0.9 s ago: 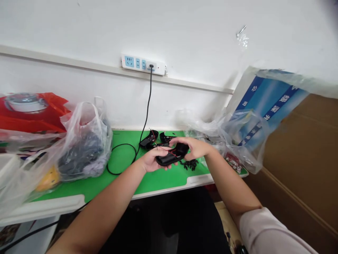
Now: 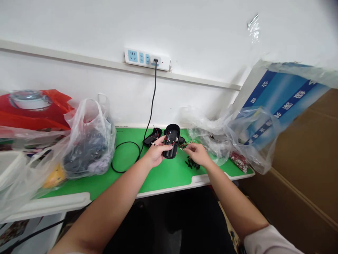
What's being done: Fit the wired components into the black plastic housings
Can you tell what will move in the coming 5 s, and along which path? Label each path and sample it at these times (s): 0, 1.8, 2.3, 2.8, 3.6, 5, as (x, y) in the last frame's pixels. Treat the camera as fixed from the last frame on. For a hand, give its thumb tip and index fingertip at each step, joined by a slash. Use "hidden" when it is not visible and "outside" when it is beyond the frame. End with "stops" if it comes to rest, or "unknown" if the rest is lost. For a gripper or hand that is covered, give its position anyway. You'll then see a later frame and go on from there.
black plastic housing with wires: (171, 141) (172, 141) (173, 141) (172, 142) (171, 144) (168, 148)
small black plastic insert: hidden hidden (333, 151) (313, 142) (192, 139) (178, 141)

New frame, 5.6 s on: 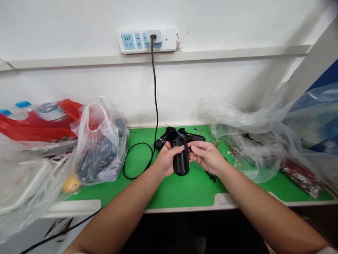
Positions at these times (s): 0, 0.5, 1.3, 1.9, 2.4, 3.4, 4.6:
black plastic housing with wires: (180, 155) (180, 156) (180, 155) (179, 154) (177, 154) (178, 156) (188, 145)
left hand: (186, 149)/(184, 145) (187, 151)/(185, 147) (188, 151)/(182, 140) (187, 150)/(179, 135) (183, 150)/(175, 136) (184, 150)/(183, 146) (191, 156)/(191, 149)
right hand: (193, 148)/(188, 146) (192, 150)/(190, 148) (190, 151)/(188, 149) (189, 149)/(185, 149) (184, 155)/(177, 151) (191, 149)/(184, 141) (195, 146)/(193, 133)

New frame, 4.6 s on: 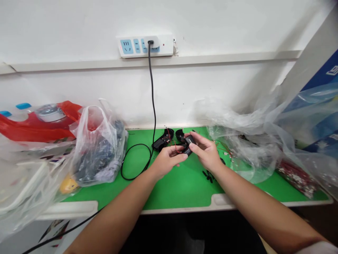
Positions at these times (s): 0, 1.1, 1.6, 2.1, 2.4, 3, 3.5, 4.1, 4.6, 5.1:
black plastic housing with wires: (181, 135) (187, 138) (193, 127) (192, 121) (184, 132) (175, 134) (177, 136) (178, 141) (180, 143) (181, 145)
right hand: (191, 146)/(190, 134) (198, 144)/(193, 131) (197, 137)/(202, 125) (196, 138)/(206, 124) (190, 148)/(195, 131) (180, 150)/(180, 157) (189, 153)/(192, 158) (207, 136)/(206, 145) (210, 157)/(212, 161) (207, 160)/(210, 162)

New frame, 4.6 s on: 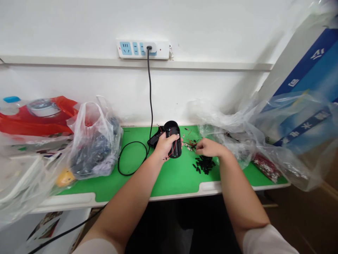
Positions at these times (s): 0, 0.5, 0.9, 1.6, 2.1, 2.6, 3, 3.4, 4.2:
black plastic housing with wires: (173, 139) (174, 141) (177, 141) (178, 141) (179, 143) (179, 142) (179, 142) (181, 145) (187, 149)
left hand: (180, 136)/(177, 135) (180, 137)/(176, 132) (182, 138)/(177, 132) (184, 138)/(178, 129) (185, 140)/(178, 128) (184, 140)/(177, 127) (184, 141)/(178, 128) (186, 143)/(181, 131) (192, 147)/(191, 137)
right hand: (199, 152)/(201, 156) (197, 155)/(200, 157) (191, 143)/(188, 137) (190, 140)/(189, 138) (190, 140)/(189, 140) (187, 140)/(185, 143) (185, 144)/(181, 148) (187, 149)/(181, 147) (193, 135)/(187, 127)

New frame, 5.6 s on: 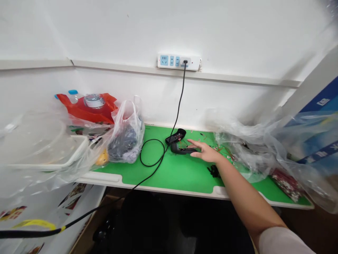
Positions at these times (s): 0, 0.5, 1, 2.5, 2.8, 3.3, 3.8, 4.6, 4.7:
black plastic housing with wires: (183, 149) (207, 134) (201, 132) (201, 129) (205, 128) (188, 128) (190, 130) (189, 134) (189, 134)
black plastic housing with wires: (175, 137) (175, 137) (185, 141) (188, 142) (181, 143) stops
right hand: (192, 155)/(188, 141) (209, 151)/(202, 139) (208, 142)/(200, 137) (204, 144)/(204, 135) (203, 145)/(208, 135) (220, 141)/(223, 148) (209, 141)/(205, 146) (210, 159)/(216, 162) (211, 165)/(216, 166)

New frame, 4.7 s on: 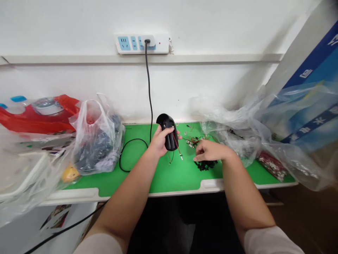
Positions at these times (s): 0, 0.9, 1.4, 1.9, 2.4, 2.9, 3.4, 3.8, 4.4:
black plastic housing with wires: (168, 132) (173, 142) (175, 141) (177, 142) (177, 141) (179, 143) (180, 144) (181, 149) (186, 137)
left hand: (174, 129)/(171, 125) (177, 137)/(175, 132) (182, 138)/(176, 131) (184, 139)/(177, 124) (182, 139)/(177, 124) (184, 141)/(179, 126) (185, 141)/(181, 127) (189, 144)/(187, 136) (194, 146)/(193, 134)
right hand: (196, 161)/(201, 161) (189, 141)/(187, 135) (190, 138)/(188, 135) (188, 139)/(187, 138) (184, 139)/(184, 146) (185, 146)/(180, 147) (186, 147)/(179, 144) (192, 133)/(186, 124) (190, 136)/(189, 126)

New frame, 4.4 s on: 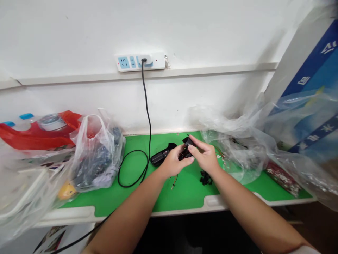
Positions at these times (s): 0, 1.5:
black plastic housing with wires: (162, 155) (171, 161)
left hand: (194, 159)/(194, 145) (109, 253)/outside
right hand: (190, 148)/(189, 137) (182, 147)/(188, 155)

